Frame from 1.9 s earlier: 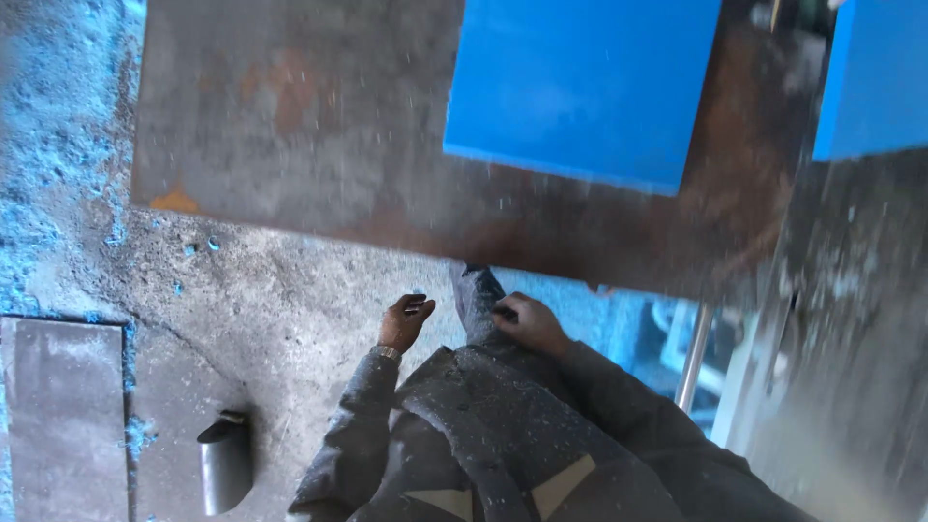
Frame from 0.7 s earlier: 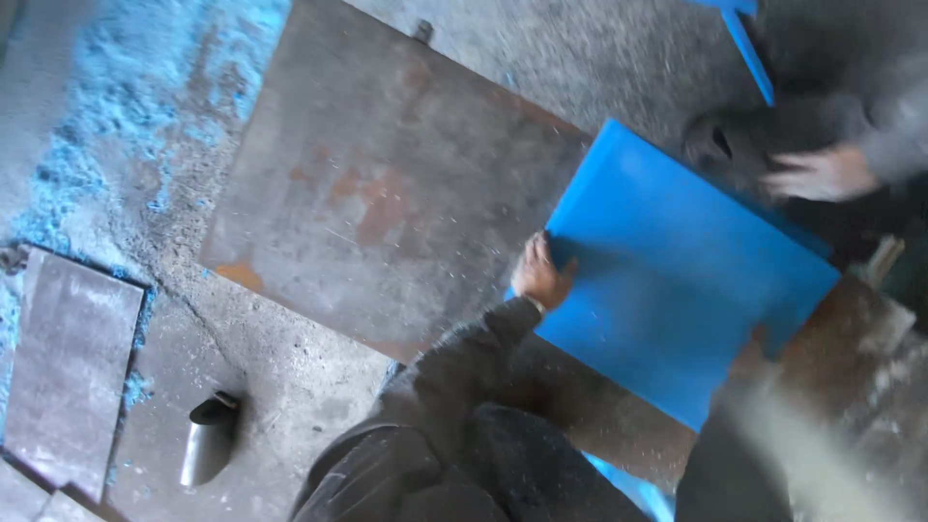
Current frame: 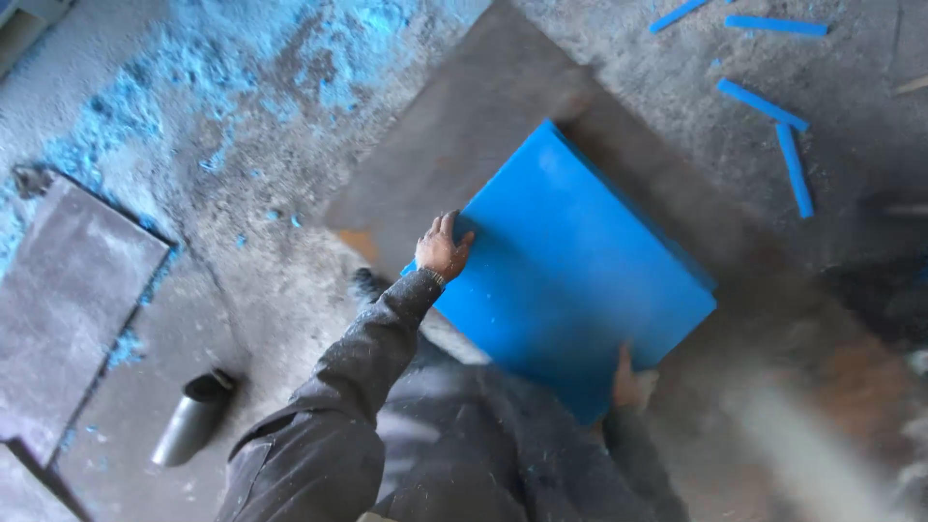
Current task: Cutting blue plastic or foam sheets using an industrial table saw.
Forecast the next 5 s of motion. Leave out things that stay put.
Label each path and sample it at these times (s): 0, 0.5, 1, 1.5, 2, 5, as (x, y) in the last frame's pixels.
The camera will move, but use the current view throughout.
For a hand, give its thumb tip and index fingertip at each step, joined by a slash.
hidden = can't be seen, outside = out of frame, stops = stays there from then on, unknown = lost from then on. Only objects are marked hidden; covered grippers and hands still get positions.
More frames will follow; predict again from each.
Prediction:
stack of square blue sheets: (568, 268) (528, 208) (491, 217) (482, 184) outside hidden
left hand: (473, 230)/(456, 206) (400, 160)/(383, 145) (373, 137)/(394, 123) (377, 53)/(388, 51) outside outside
right hand: (626, 340)/(644, 367) (564, 263)/(602, 279) (578, 239)/(564, 242) (561, 180)/(560, 194) outside/(558, 18) outside

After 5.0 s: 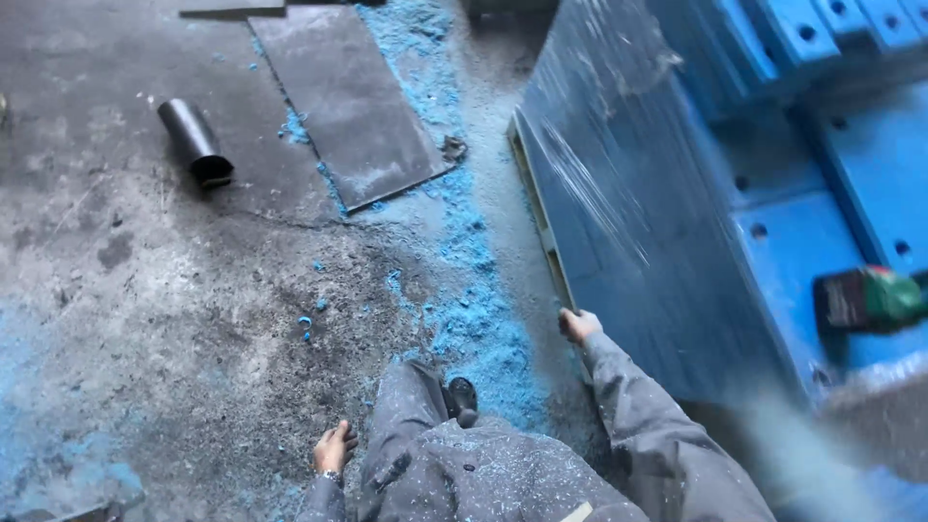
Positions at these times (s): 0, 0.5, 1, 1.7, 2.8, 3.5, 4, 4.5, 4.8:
left hand: (347, 414)/(353, 421) (53, 170)/(65, 183) outside outside outside outside outside outside outside
right hand: (561, 312)/(561, 322) (200, 102)/(214, 118) outside outside outside outside outside outside outside

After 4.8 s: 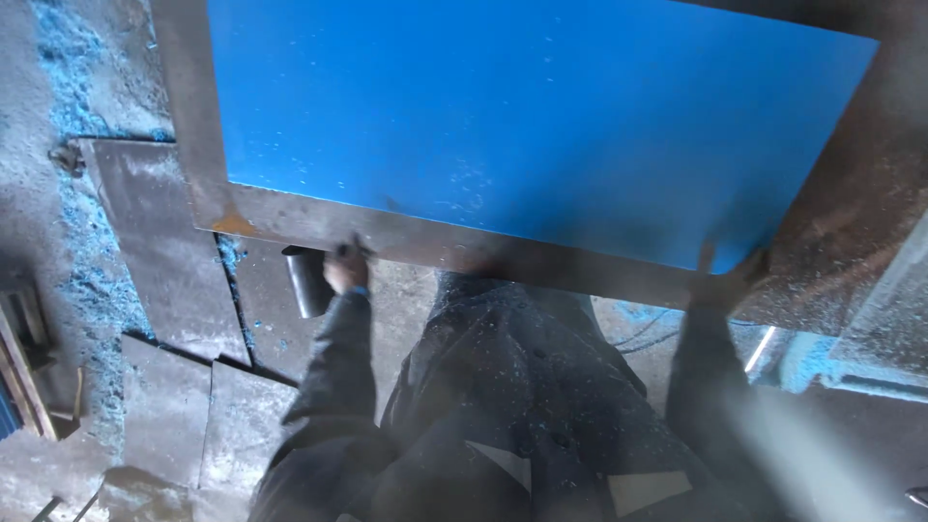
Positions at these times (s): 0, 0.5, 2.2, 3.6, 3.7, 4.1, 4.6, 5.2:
long blue plastic sheet: (515, 116) (527, 135) (526, 184) (607, 170) (557, 210) (534, 167) (573, 205) (592, 212)
left hand: (354, 232)/(346, 243) (245, 155)/(218, 164) (63, 35)/(98, 12) (399, 107)/(382, 119) (371, 142)/(349, 154) (350, 122)/(304, 131) (374, 153)/(341, 166) (395, 159)/(360, 182)
right hand: (706, 241)/(766, 245) (733, 239)/(759, 263) outside (817, 294)/(833, 318) (788, 314)/(777, 324) (688, 280)/(664, 254) (710, 294)/(685, 271) (756, 308)/(718, 322)

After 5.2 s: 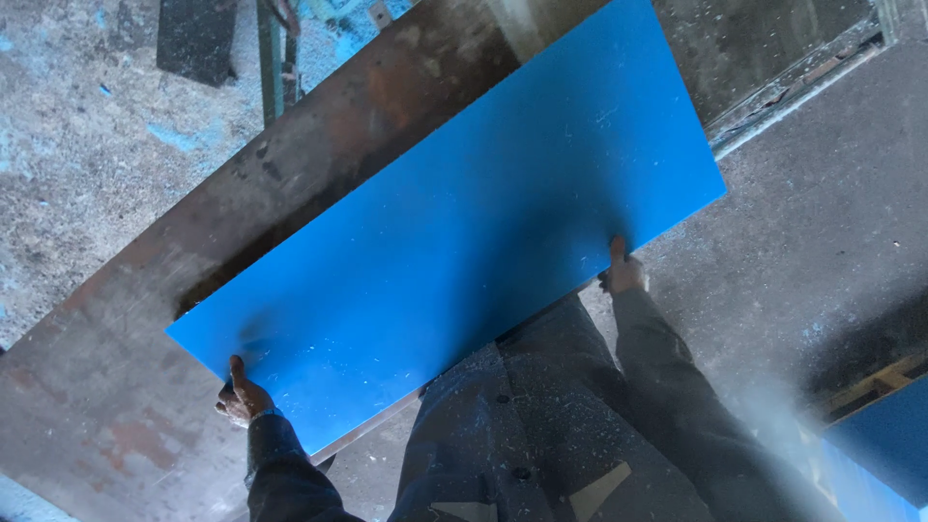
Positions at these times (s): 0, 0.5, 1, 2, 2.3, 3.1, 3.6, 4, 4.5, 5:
long blue plastic sheet: (464, 232) (436, 223) (435, 236) (488, 180) (479, 182) (474, 171) (471, 156) (449, 165) (448, 148) (443, 135)
left hand: (234, 358)/(230, 388) (216, 352)/(196, 379) (213, 378)/(178, 412) (256, 324)/(256, 331) (256, 323)/(249, 319) (239, 316)/(235, 318) (398, 308)/(328, 283) (402, 331)/(346, 286) (402, 320)/(341, 275) (410, 314)/(342, 270)
right hand: (617, 238)/(606, 264) (610, 179)/(623, 200) (652, 25)/(663, 21) (697, 141)/(726, 128) (689, 134)/(720, 123) (689, 125)/(716, 101) (624, 195)/(632, 122) (602, 200)/(596, 117) (599, 185)/(595, 103) (603, 178)/(602, 96)

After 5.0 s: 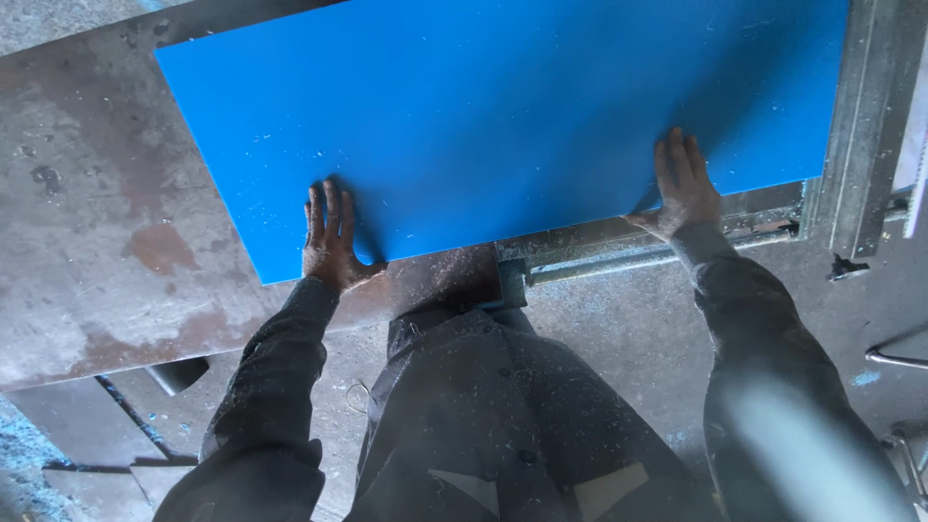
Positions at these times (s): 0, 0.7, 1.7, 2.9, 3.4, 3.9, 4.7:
long blue plastic sheet: (500, 109) (499, 109) (500, 98) (494, 79) (493, 67) (489, 59) (487, 44)
left hand: (391, 266)/(345, 194) (386, 262)/(344, 192) (387, 256)/(342, 184) (379, 237)/(335, 161) (375, 232)/(329, 153) (369, 224)/(322, 142) (360, 210)/(311, 124)
right hand: (626, 219)/(661, 141) (623, 216)/(661, 138) (624, 210)/(662, 131) (626, 192)/(665, 108) (625, 183)/(666, 96) (627, 174)/(666, 84) (624, 156)/(667, 64)

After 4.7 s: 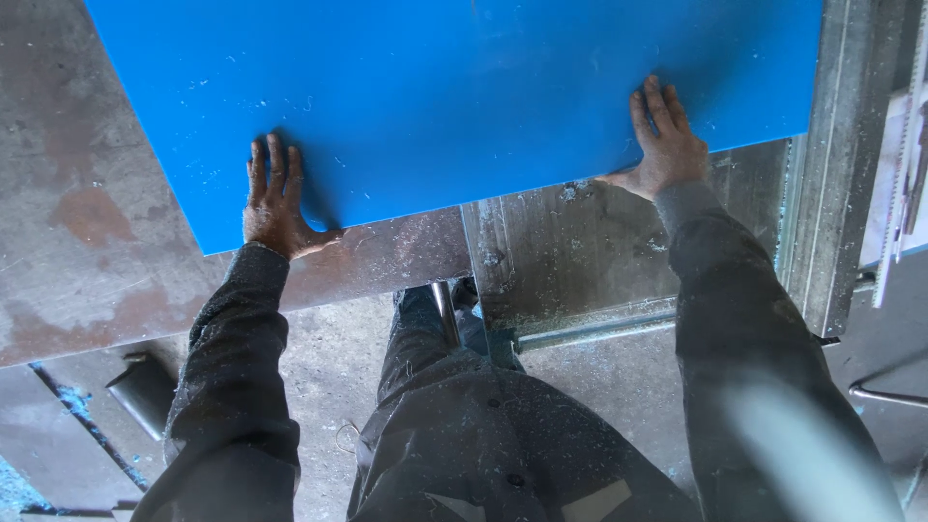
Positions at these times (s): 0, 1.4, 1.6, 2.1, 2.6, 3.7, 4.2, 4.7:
long blue plastic sheet: (464, 75) (452, 78) (461, 87) (472, 83) (482, 83) (293, 54) (252, 27) hidden
left hand: (342, 232)/(293, 150) (326, 217)/(273, 128) (332, 217)/(280, 126) (333, 201)/(280, 103) (329, 181)/(271, 85) (287, 137)/(212, 24) outside unknown
right hand: (599, 180)/(636, 94) (596, 162)/(633, 67) (607, 160)/(643, 67) (612, 142)/(652, 49) (623, 126)/(665, 32) unknown

